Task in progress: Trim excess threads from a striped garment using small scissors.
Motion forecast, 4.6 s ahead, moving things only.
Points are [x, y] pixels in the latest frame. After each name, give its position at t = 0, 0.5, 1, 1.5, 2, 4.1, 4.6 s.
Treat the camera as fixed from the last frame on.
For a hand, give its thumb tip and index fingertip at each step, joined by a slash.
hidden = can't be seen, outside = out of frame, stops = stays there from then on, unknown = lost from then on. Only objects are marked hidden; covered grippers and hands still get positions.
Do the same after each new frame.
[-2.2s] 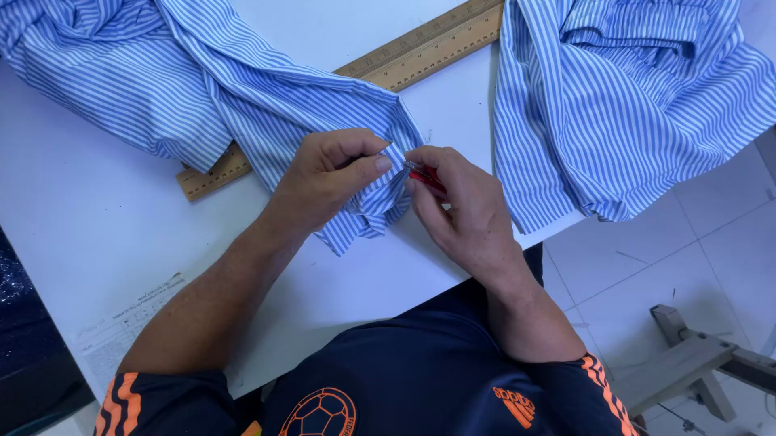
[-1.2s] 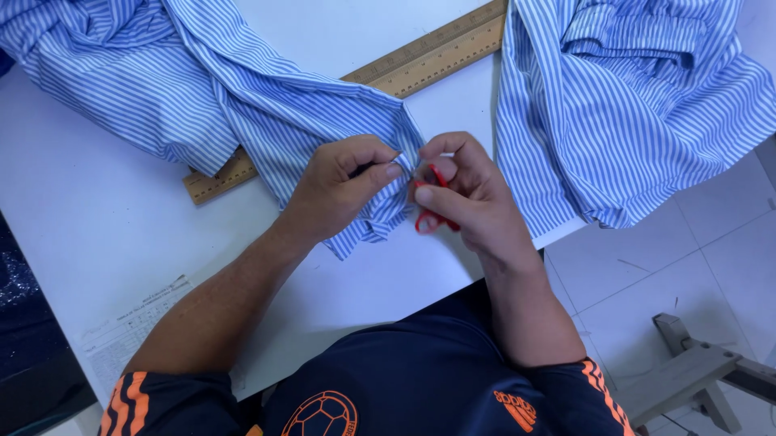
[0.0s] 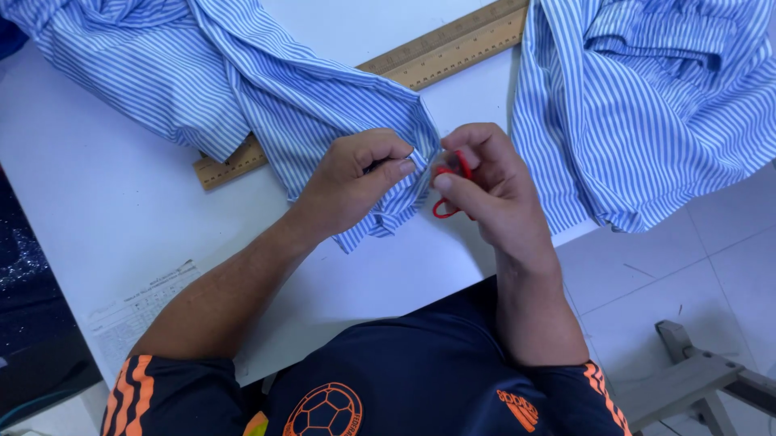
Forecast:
red thread snips: [452, 176] [490, 162] [455, 166] [446, 160] [439, 159] hidden [431, 140]
blue and white striped garment: [249, 86] [250, 84] [249, 82] [251, 81] [253, 82] [230, 80] [246, 91]
left hand: [412, 159]/[418, 173] [410, 152]/[413, 166] [408, 147]/[414, 161] [408, 145]/[414, 158] [412, 151]/[416, 164] [387, 128]/[393, 130] [382, 164]/[393, 155]
right hand: [441, 179]/[447, 142] [464, 162]/[488, 128] [442, 173]/[440, 120] [440, 167]/[440, 127] [437, 167]/[433, 134] outside [405, 170]/[377, 146]

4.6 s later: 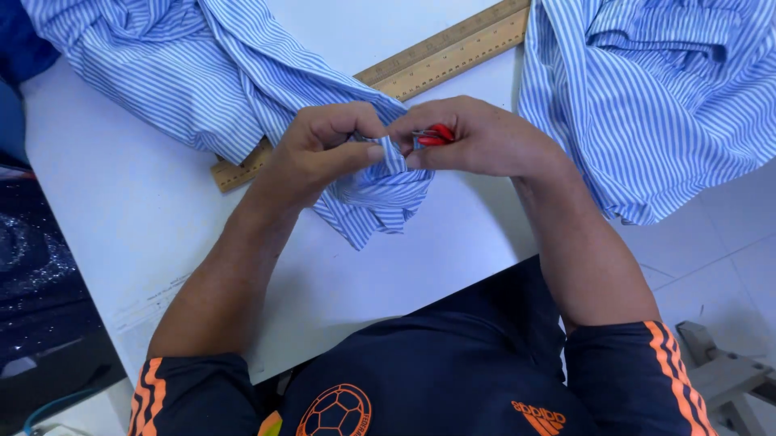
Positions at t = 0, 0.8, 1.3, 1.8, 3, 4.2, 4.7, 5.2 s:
red thread snips: [434, 134] [447, 74] [505, 119] [546, 115] [586, 149] [562, 99] [558, 101] [528, 123]
blue and white striped garment: [259, 92] [218, 77] [255, 84] [270, 87] [285, 66] [294, 67] [278, 69] [286, 72]
left hand: [387, 157]/[397, 149] [333, 105]/[336, 94] [392, 128]/[423, 107] [398, 101]/[404, 99] [401, 81]/[391, 101] [359, 124]/[358, 120] [339, 121]/[348, 128] [395, 122]/[392, 134]
right hand: [410, 164]/[382, 142] [399, 85]/[399, 77] [457, 118]/[452, 108] [504, 112]/[505, 96] [527, 149]/[523, 130] [520, 101]/[516, 98] [517, 106]/[518, 101] [475, 129]/[462, 90]

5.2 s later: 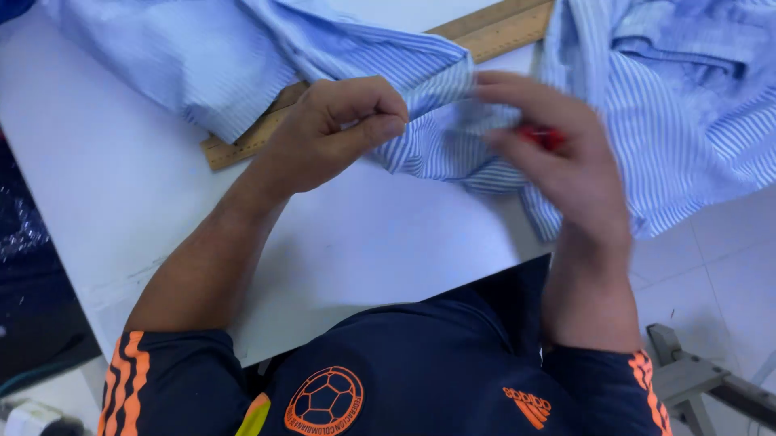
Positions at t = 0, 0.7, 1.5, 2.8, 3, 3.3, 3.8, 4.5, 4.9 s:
red thread snips: [543, 137] [593, 90] [576, 144] [530, 118] [509, 119] [556, 141] [470, 163] stops
blue and white striped garment: [289, 58] [255, 28] [288, 32] [282, 43] [280, 48] [279, 45] [288, 41] stops
left hand: [403, 122]/[399, 134] [441, 104]/[438, 99] [519, 92]/[522, 101] [443, 148]/[452, 141] [431, 148]/[444, 141] [429, 140]/[435, 142] [437, 145]/[438, 153] [438, 147]/[439, 154] [438, 145]/[430, 158]
right hand: [486, 136]/[477, 94] [523, 93]/[528, 84] [519, 153]/[501, 130] [480, 109]/[483, 114] [467, 109]/[481, 124] [537, 134]/[548, 129] [459, 170]/[454, 142] stops

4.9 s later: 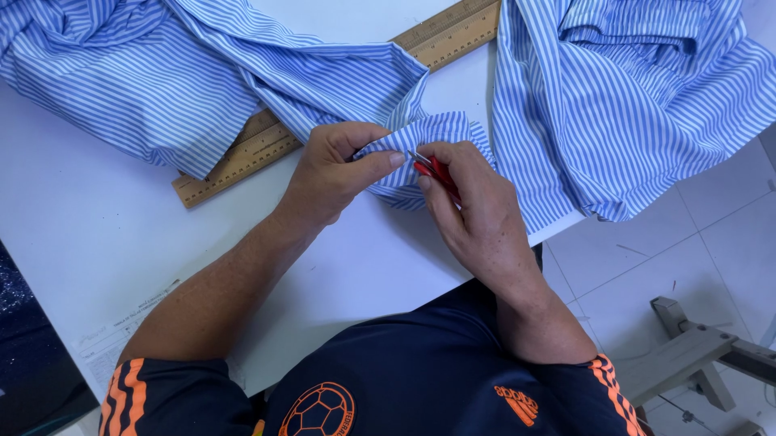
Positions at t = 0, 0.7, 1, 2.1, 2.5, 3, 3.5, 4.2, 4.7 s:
left hand: [405, 158]/[398, 172] [399, 157]/[405, 160] [399, 156]/[406, 159] [404, 159]/[408, 165] [404, 159]/[404, 167] [400, 160]/[401, 171] [404, 159]/[411, 160] [405, 164]/[409, 163] [411, 162]/[407, 172]

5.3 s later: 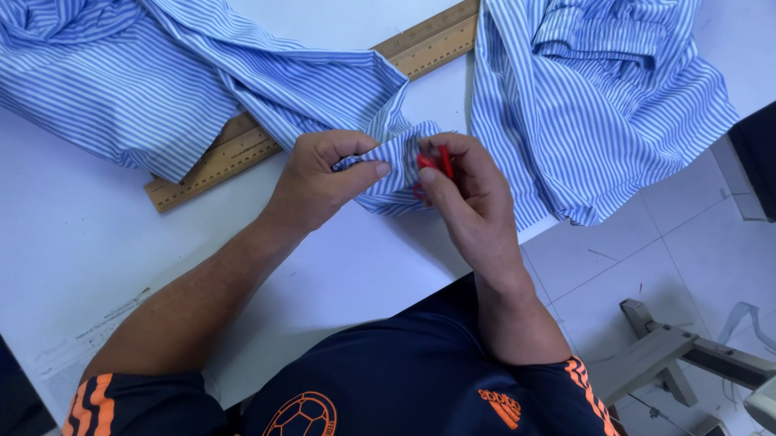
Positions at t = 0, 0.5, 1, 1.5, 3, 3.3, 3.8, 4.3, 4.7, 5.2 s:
red thread snips: [435, 167] [422, 178] [420, 179] [428, 179] [423, 183] [422, 181] [421, 176] [439, 178] [427, 183] [431, 183]
left hand: [388, 165]/[386, 172] [388, 162]/[393, 157] [378, 156]/[389, 166] [378, 152]/[387, 171] [384, 170]/[390, 171] [383, 170]/[391, 173] [391, 174]/[392, 180] [387, 170]/[388, 176] [391, 171]/[394, 168] [388, 173]/[394, 165]
right hand: [425, 170]/[425, 147] [407, 182]/[401, 157] [406, 185]/[405, 156] [413, 186]/[416, 160] [411, 187]/[408, 156] [409, 186]/[406, 156] [415, 183]/[411, 155] [428, 187]/[431, 161] [415, 188]/[411, 158] [418, 188]/[412, 158]

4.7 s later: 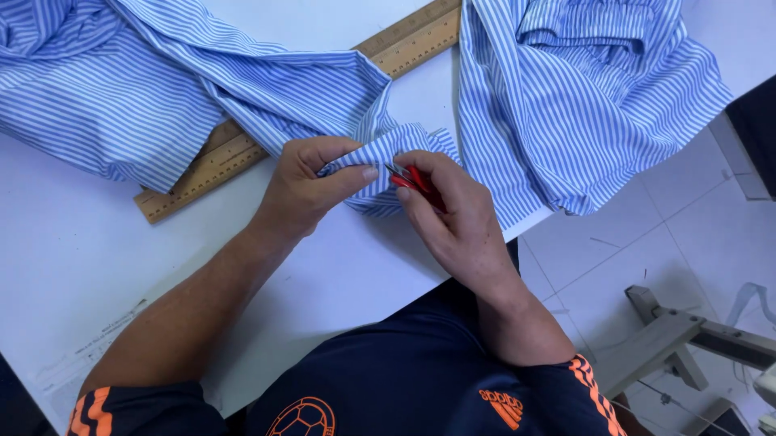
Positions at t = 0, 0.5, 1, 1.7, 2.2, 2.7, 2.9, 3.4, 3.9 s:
red thread snips: [412, 182] [416, 182] [412, 182] [412, 179] [430, 179] [416, 179] [415, 179] [414, 178] [410, 175]
left hand: [378, 171]/[380, 168] [374, 173]/[380, 165] [377, 172]/[383, 167] [384, 177]/[378, 184] [377, 167]/[371, 174] [375, 166]/[381, 164] [375, 166]/[383, 164] [373, 162]/[378, 165] [375, 162]/[375, 170]
right hand: [400, 187]/[395, 157] [403, 187]/[396, 157] [400, 187]/[392, 159] [404, 184]/[399, 153] [421, 187]/[422, 160] [400, 185]/[396, 154] [404, 185]/[397, 156] [400, 182]/[394, 153] [402, 180]/[395, 150]

